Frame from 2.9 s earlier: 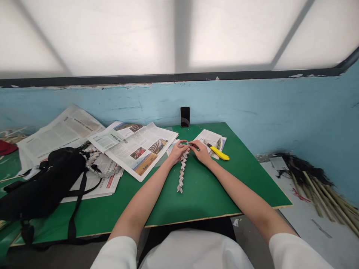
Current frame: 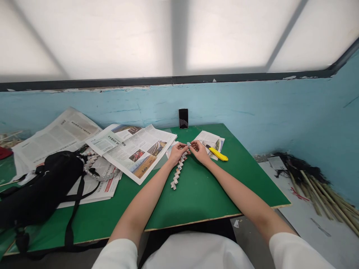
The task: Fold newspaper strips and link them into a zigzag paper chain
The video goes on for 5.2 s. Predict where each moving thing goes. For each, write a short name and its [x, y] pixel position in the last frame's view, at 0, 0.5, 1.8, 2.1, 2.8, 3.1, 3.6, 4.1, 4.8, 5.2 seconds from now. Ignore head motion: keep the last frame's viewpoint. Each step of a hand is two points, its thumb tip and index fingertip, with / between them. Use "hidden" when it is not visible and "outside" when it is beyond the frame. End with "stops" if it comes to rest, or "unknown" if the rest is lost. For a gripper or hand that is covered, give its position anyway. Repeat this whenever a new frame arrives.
small newspaper strip: [170, 152] [170, 152] [170, 152] [170, 152] [177, 150] [176, 152] [175, 154] [176, 154] [185, 142] [187, 143]
left hand: [189, 147]/[186, 147] [190, 147]/[188, 147] [192, 149]/[190, 149] [187, 144]/[186, 139] [163, 140]/[166, 138] [161, 141]/[163, 138] [158, 141]/[161, 139] [158, 141]/[162, 139] [181, 142]/[179, 144] [183, 144]/[181, 146]
right hand: [189, 147]/[191, 146] [190, 146]/[193, 152] [191, 145]/[194, 151] [192, 145]/[197, 150] [182, 159]/[178, 153] [180, 158]/[177, 155] [180, 159]/[178, 156] [183, 157]/[181, 157] [194, 143]/[194, 144] [195, 143]/[194, 144]

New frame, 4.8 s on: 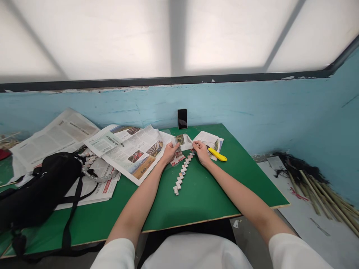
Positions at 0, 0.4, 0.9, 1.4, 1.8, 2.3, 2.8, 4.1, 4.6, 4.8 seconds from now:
small newspaper strip: [184, 142] [186, 143] [186, 147] [187, 146] [185, 150] [185, 151] [186, 150] stops
left hand: [180, 143]/[178, 144] [182, 145]/[180, 146] [180, 149]/[182, 148] [179, 146]/[181, 145] [185, 149]/[185, 149] stops

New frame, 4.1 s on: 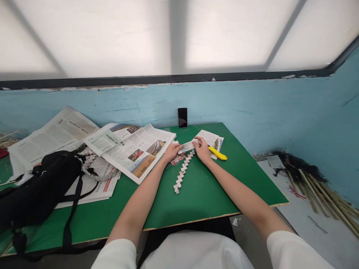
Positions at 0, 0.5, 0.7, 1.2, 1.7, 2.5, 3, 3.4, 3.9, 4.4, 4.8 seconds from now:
left hand: [185, 145]/[185, 149] [184, 144]/[185, 149] [185, 145]/[184, 149] [185, 146]/[185, 151] [187, 149]/[188, 152] [186, 145]/[186, 150] [180, 140]/[181, 146] [186, 146]/[184, 147] [182, 146]/[184, 143] [183, 143]/[188, 146] [188, 148]/[187, 152]
right hand: [194, 143]/[194, 138] [194, 142]/[194, 138] [194, 142]/[194, 138] [192, 143]/[192, 138] [189, 145]/[189, 148] [195, 142]/[195, 146] [198, 139]/[200, 145] [196, 140]/[199, 146] [197, 142]/[195, 141] [194, 145]/[193, 146] [193, 144]/[190, 145]

